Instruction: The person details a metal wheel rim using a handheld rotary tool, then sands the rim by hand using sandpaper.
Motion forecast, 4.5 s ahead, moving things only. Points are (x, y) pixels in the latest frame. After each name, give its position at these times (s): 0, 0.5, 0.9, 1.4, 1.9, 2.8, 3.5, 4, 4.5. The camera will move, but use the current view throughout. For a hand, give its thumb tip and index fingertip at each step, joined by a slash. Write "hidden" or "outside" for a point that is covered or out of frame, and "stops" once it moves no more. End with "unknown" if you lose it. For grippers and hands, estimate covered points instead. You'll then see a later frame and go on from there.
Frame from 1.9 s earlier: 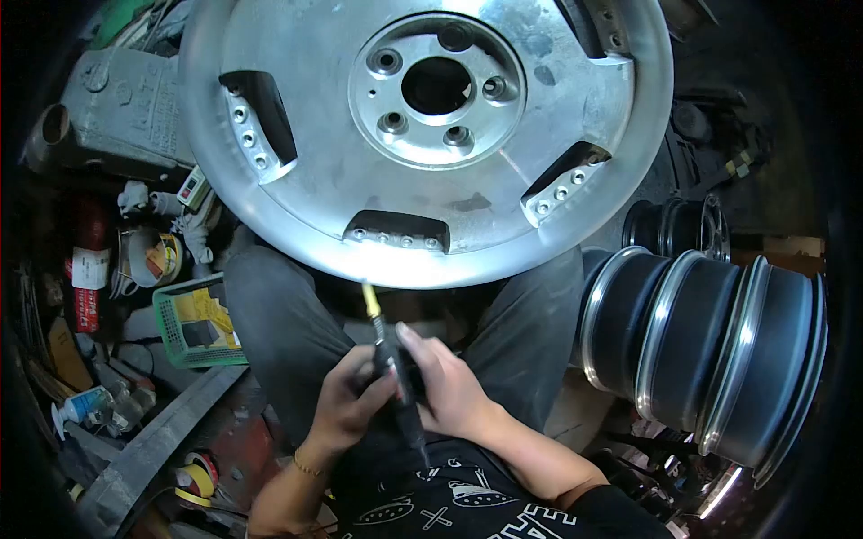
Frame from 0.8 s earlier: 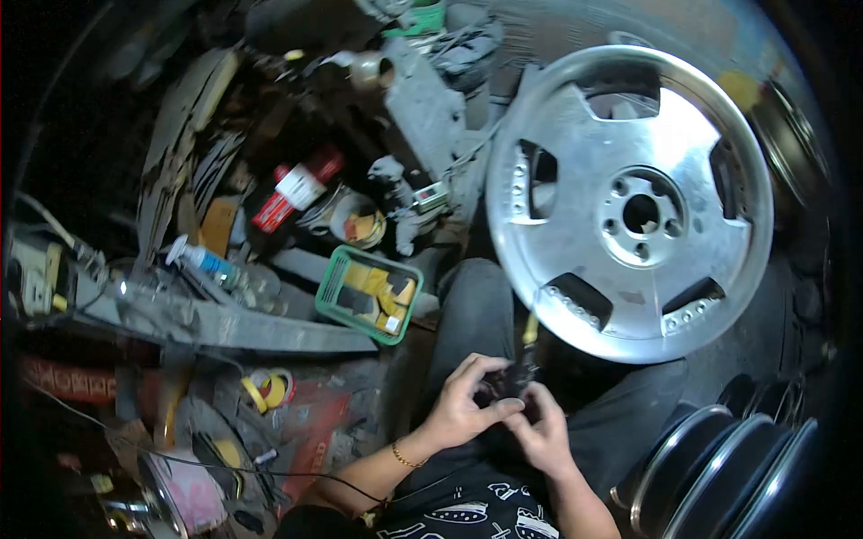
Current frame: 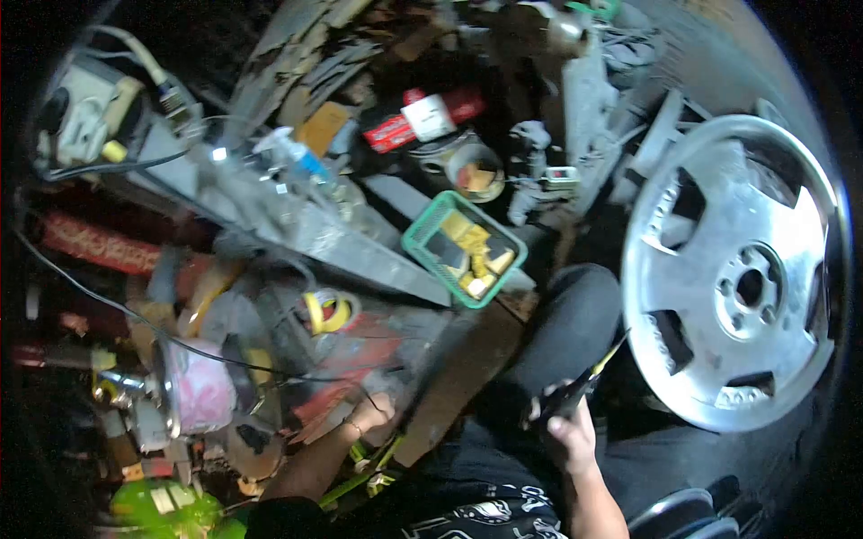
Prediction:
black corded rotary tool with yellow tip: (566, 395) (421, 402) (364, 426) (302, 330) hidden hidden hidden hidden hidden
small yellow and grey sandpaper piece: (477, 286) (477, 286) (477, 286) (477, 286) (477, 286) (502, 286) (631, 380) (648, 384) (663, 367)
left hand: (401, 404)/(390, 407) (313, 408)/(317, 404) (345, 410)/(356, 405) (312, 322)/(295, 322) (464, 372)/(462, 366) (495, 288)/(491, 284) (607, 394)/(629, 392) (632, 385)/(639, 369) (647, 368)/(648, 361)
right hand: (552, 425)/(547, 387) (409, 438)/(421, 395) (380, 460)/(383, 422) (512, 414)/(520, 385) (626, 409)/(630, 399) (606, 381)/(612, 370) (633, 382)/(635, 366) (657, 392)/(649, 366) (657, 370)/(653, 360)

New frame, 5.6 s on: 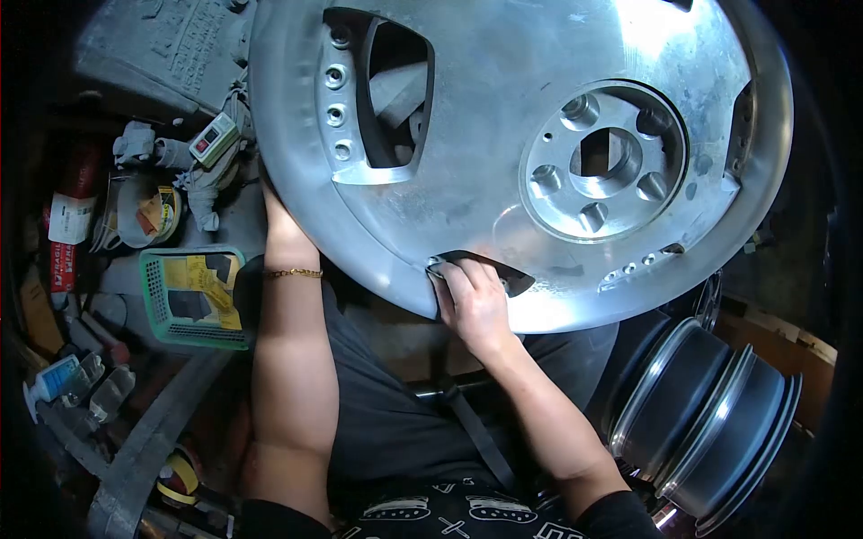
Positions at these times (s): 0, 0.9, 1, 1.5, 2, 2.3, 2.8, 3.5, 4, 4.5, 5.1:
small yellow and grey sandpaper piece: (436, 271) (435, 271) (425, 269) (431, 269) (434, 271) (430, 270) (434, 269) (423, 268) (474, 280) (457, 280) (443, 272)
right hand: (436, 278)/(440, 266) (434, 275)/(438, 264) (429, 271)/(432, 260) (431, 273)/(434, 261) (435, 274)/(436, 264) (432, 273)/(435, 262) (434, 275)/(436, 262) (425, 275)/(426, 260) (477, 293)/(477, 273) (468, 292)/(463, 281) (453, 284)/(454, 276)

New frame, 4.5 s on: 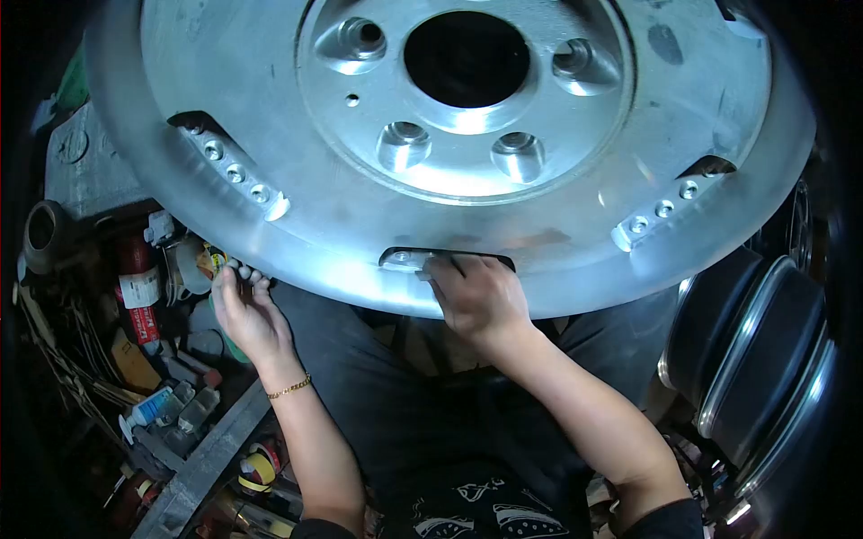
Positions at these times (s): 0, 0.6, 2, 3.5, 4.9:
small yellow and grey sandpaper piece: (426, 272) (409, 268) (393, 266) (446, 329) (503, 279)
left hand: (222, 270)/(232, 263) (222, 274)/(232, 263) (219, 277)/(228, 267) (465, 331)/(464, 320) (491, 285)/(502, 276)
right hand: (446, 283)/(438, 271) (425, 278)/(424, 268) (409, 280)/(403, 263) (526, 369)/(533, 345) (663, 295)/(667, 283)

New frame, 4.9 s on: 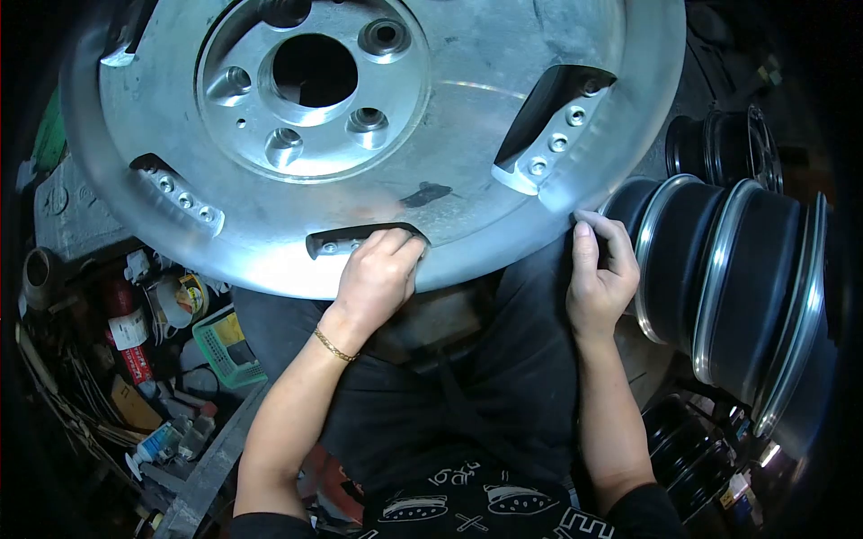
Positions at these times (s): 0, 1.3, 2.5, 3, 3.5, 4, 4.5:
small yellow and grey sandpaper piece: (421, 249) (411, 243) (411, 243) (422, 246) (411, 244) (419, 247) (402, 355)
left hand: (412, 258)/(418, 247) (399, 263)/(410, 251) (399, 260)/(409, 248) (411, 260)/(420, 248) (398, 261)/(410, 247) (405, 262)/(414, 252) (392, 344)/(394, 332)
right hand: (579, 225)/(580, 213) (583, 227)/(583, 215) (586, 225)/(585, 215) (582, 226)/(583, 213) (588, 225)/(587, 213) (584, 227)/(582, 215) (428, 365)/(411, 355)

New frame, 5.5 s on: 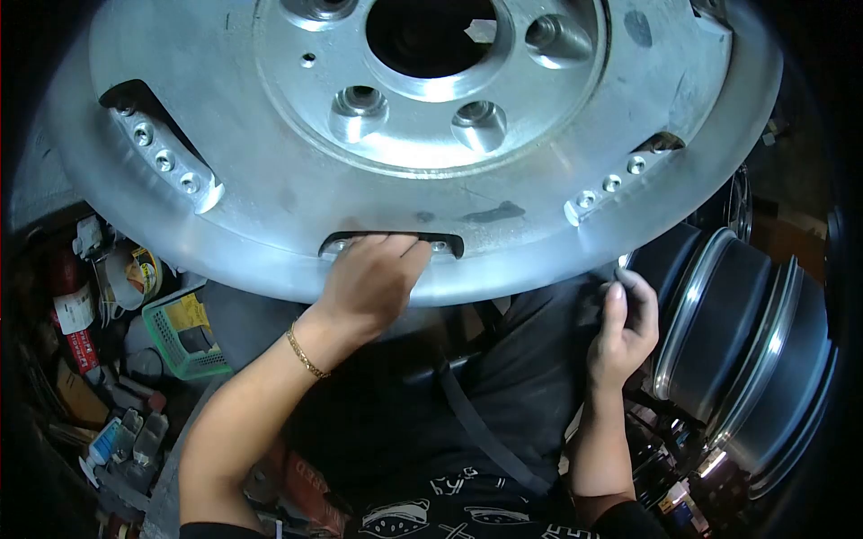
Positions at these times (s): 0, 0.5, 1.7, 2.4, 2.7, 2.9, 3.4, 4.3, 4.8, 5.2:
small yellow and grey sandpaper piece: hidden hidden hidden (431, 255) (432, 257) (435, 257) (440, 258) (448, 259) stops
left hand: (408, 262)/(414, 258) (410, 266)/(421, 258) (432, 266)/(433, 256) (422, 264)/(424, 255) stops
right hand: (614, 288)/(618, 272) (621, 275)/(623, 260) stops

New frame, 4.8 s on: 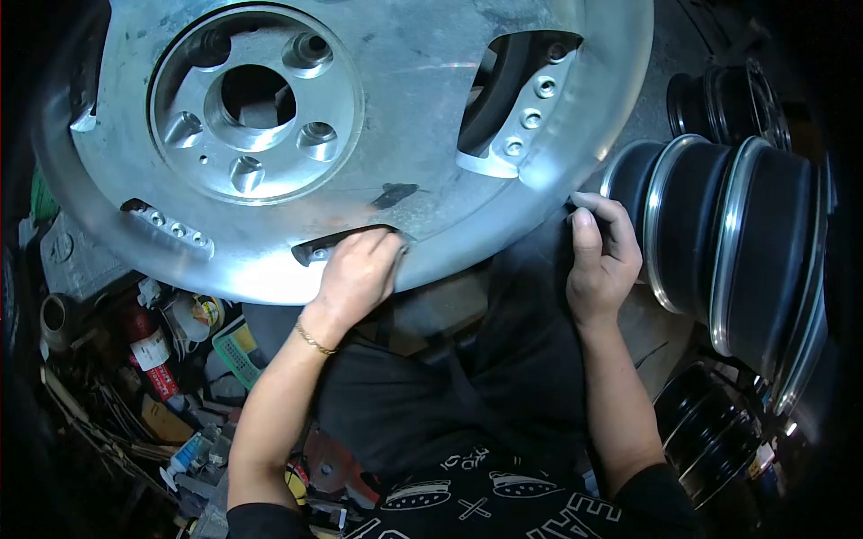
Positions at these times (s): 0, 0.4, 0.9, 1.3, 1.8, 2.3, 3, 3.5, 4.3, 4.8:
small yellow and grey sandpaper piece: (402, 248) (406, 246) (399, 249) (408, 245) (368, 270) (325, 297) (313, 286) (382, 249) (403, 250) (404, 251)
left hand: (396, 255)/(401, 242) (395, 256)/(399, 244) (397, 256)/(401, 244) (397, 253)/(401, 246) (364, 265)/(367, 253) (329, 303)/(317, 293) (311, 296)/(304, 282) (377, 274)/(385, 253) (384, 268)/(400, 249) (387, 269)/(405, 250)
right hand: (576, 212)/(576, 199) (578, 213)/(577, 197) (580, 212)/(579, 197) (581, 210)/(579, 195) (594, 210)/(589, 194) (622, 189)/(602, 177) (638, 177)/(603, 165) (625, 180)/(597, 178) (613, 190)/(590, 183) (610, 190)/(590, 183)

